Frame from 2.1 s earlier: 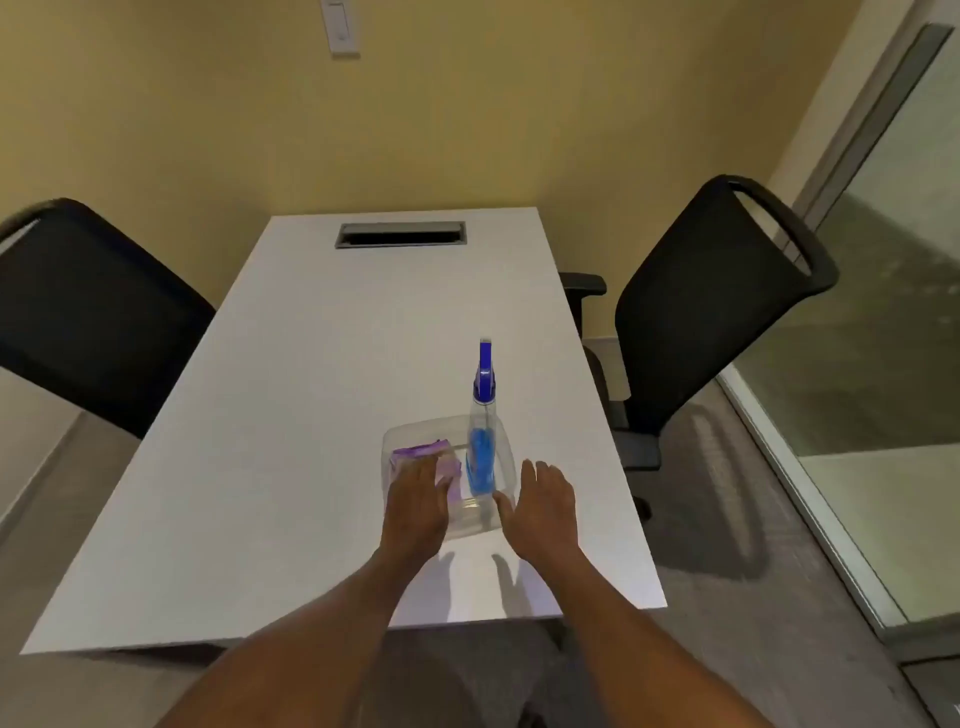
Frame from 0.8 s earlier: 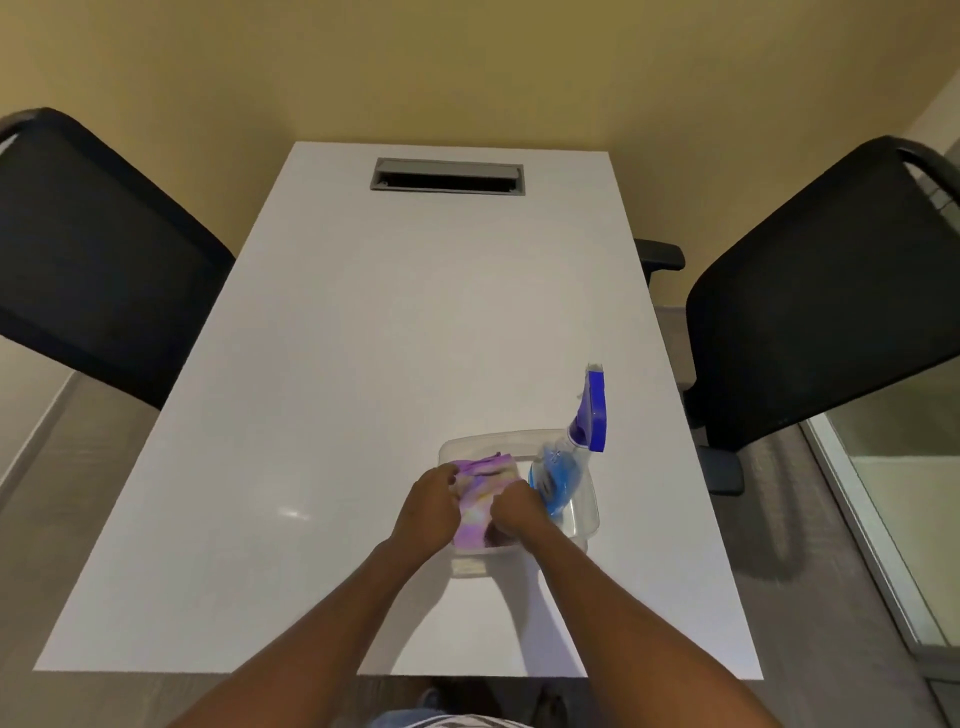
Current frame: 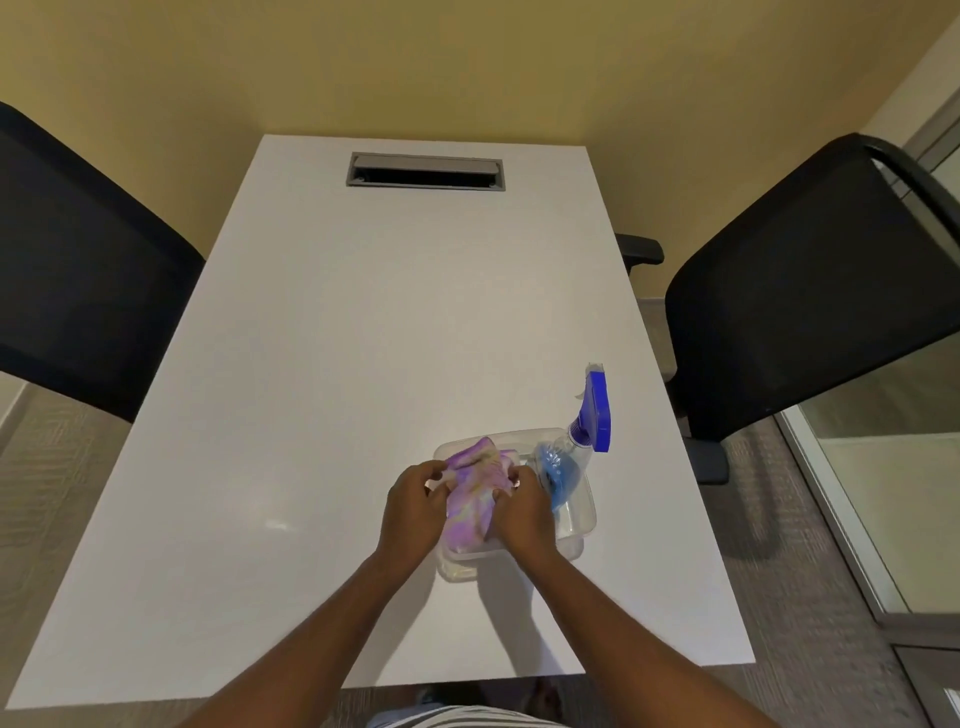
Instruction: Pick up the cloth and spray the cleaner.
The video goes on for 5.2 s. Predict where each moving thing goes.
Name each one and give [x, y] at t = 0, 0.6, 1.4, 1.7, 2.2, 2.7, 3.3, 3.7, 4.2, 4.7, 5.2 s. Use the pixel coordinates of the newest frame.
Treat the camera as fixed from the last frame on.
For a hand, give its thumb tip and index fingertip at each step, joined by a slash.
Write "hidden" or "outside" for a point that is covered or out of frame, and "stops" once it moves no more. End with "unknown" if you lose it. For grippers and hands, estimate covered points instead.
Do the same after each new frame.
purple tie-dye cloth: [474, 494] [472, 496] [469, 519] [452, 500] [426, 442] [408, 403] [411, 401] [411, 403] [408, 406] [411, 426] [412, 432]
spray bottle with blue trigger: [571, 447] [571, 447] [571, 447] [565, 453] [577, 388] [540, 525] [532, 555] [546, 548] [555, 510] [565, 432] [559, 449]
left hand: [448, 479]/[446, 466] [442, 507]/[433, 455] [448, 543]/[439, 469] [440, 531]/[423, 449] [422, 481]/[403, 396] [414, 445]/[387, 357] [421, 441]/[396, 352] [418, 443]/[395, 355] [408, 450]/[389, 361] [405, 461]/[394, 375] [408, 469]/[396, 382]
right hand: [500, 487]/[509, 471] [504, 482]/[512, 467] [557, 446]/[599, 389] [550, 426]/[561, 393] [555, 357]/[555, 333] [461, 437]/[491, 475] [433, 506]/[459, 493] [454, 496]/[485, 482] [495, 442]/[512, 395] [545, 397]/[565, 366] [547, 412]/[567, 385]

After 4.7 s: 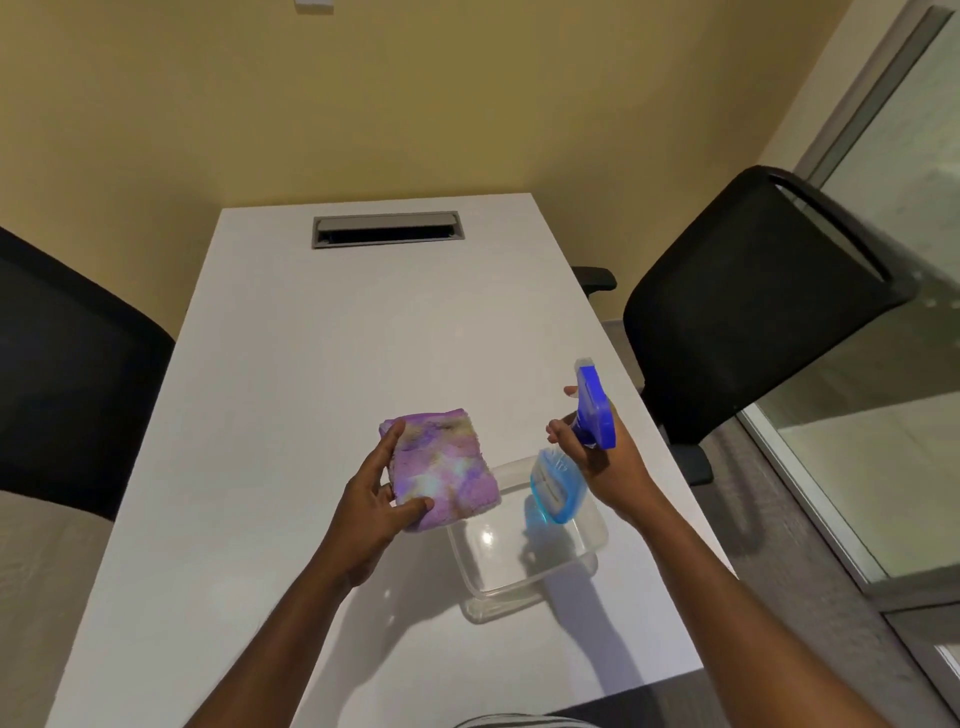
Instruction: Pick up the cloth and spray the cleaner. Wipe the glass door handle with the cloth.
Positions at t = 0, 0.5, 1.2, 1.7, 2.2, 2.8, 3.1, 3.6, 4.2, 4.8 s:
purple tie-dye cloth: [439, 468] [442, 474] [467, 493] [508, 554] [671, 602] outside outside outside outside outside
spray bottle with blue trigger: [571, 455] [564, 473] [570, 472] [570, 477] [570, 477] [570, 477] [570, 477] hidden hidden hidden
left hand: [429, 506]/[408, 424] [436, 512]/[410, 430] [461, 538]/[434, 445] [489, 593]/[484, 504] [668, 642]/[645, 547] outside/[940, 619] outside outside outside outside
right hand: [552, 424]/[565, 394] [552, 439]/[564, 411] [575, 468]/[604, 432] [578, 545]/[568, 553] [719, 580]/[695, 580] outside outside outside outside outside

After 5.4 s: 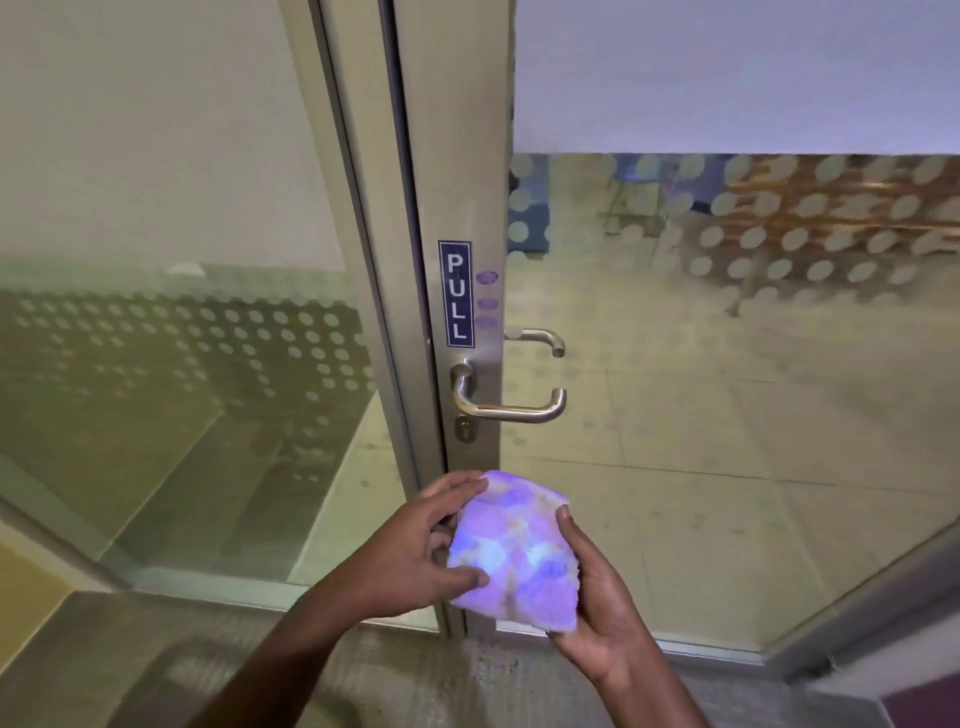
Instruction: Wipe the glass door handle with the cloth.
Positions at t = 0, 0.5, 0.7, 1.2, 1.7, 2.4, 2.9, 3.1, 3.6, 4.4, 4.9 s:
purple tie-dye cloth: [514, 551] [602, 452] [600, 386] [539, 402] [502, 409] [483, 399] [534, 405] [548, 407] [550, 402] [474, 401] [502, 407]
left hand: [488, 573]/[496, 485] [416, 350]/[378, 276] [404, 295]/[358, 222] [403, 244]/[359, 168] [406, 250]/[367, 174] [403, 248]/[364, 176] [403, 247]/[362, 176] [403, 248]/[361, 176] [410, 260]/[368, 179] stops
right hand: [556, 509]/[499, 516] [647, 425]/[610, 418] [588, 394]/[598, 381] [509, 427]/[532, 380] [462, 436]/[484, 396] [483, 419]/[457, 403] [540, 423]/[509, 407] [558, 426]/[525, 408] [557, 412]/[539, 396] [461, 418]/[443, 403] [497, 426]/[472, 413]

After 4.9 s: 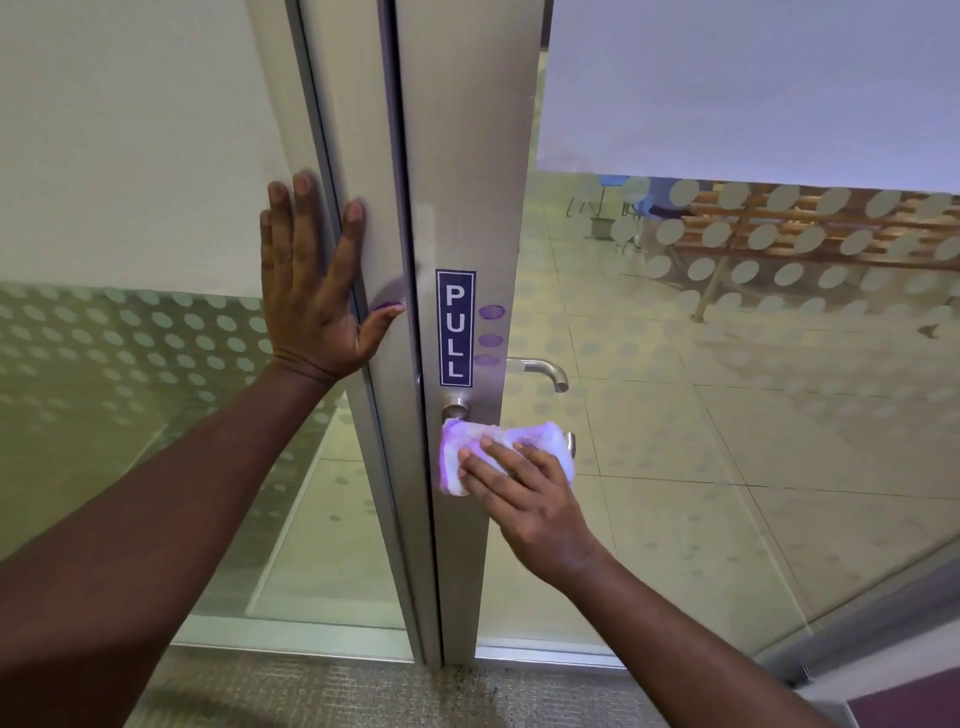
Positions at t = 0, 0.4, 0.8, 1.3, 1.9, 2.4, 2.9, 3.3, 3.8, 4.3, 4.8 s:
purple tie-dye cloth: [506, 458] [565, 458] [588, 448] [627, 448] [523, 279] [510, 317] [496, 379] [504, 387] [550, 391] [583, 297] [518, 329]
right hand: [500, 480]/[471, 466] [570, 474]/[545, 460] [594, 462]/[579, 446] [638, 464]/[631, 455] [518, 296]/[486, 283] [507, 329]/[473, 322] [490, 398]/[470, 405] [500, 422]/[478, 419] [533, 422]/[517, 424] [588, 308]/[563, 295] [500, 331]/[481, 331]

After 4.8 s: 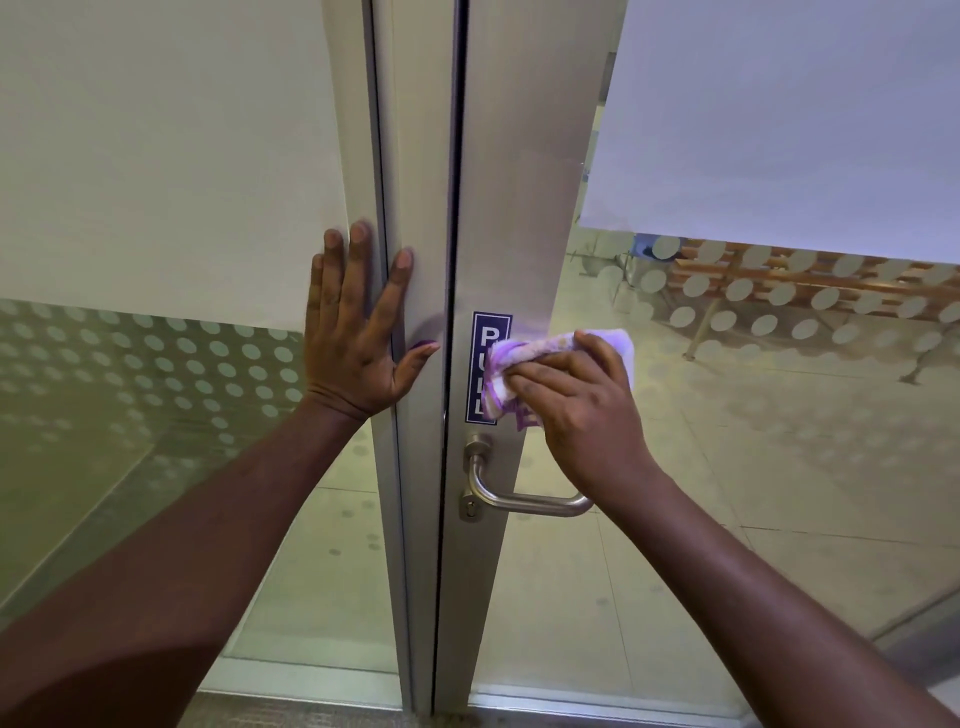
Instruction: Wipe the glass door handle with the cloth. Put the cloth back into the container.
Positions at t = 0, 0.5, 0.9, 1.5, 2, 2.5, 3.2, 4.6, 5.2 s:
purple tie-dye cloth: [550, 372] [541, 431] [554, 432] [507, 507] [481, 654] outside outside hidden hidden
left hand: [435, 331]/[399, 246] [434, 330]/[399, 246] [426, 335]/[403, 248] [433, 360]/[418, 286] [466, 602]/[531, 550] outside/[559, 719] outside unknown
right hand: [534, 374]/[514, 373] [529, 458]/[511, 453] [548, 440]/[531, 428] [535, 493]/[509, 466] [499, 590]/[480, 571] outside outside unknown

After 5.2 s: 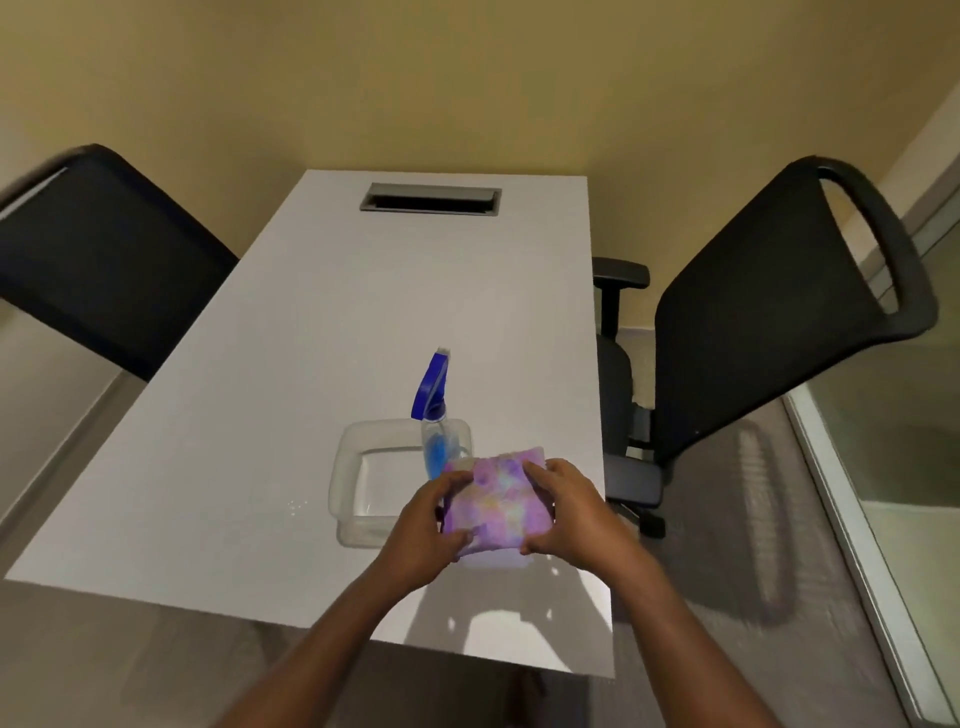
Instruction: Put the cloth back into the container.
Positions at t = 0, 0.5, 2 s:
purple tie-dye cloth: [497, 503] [393, 509] [385, 479]
left hand: [479, 531]/[473, 478] [360, 539]/[367, 485] [354, 506]/[369, 478]
right hand: [514, 547]/[527, 457] [391, 559]/[414, 472] [380, 496]/[396, 495]

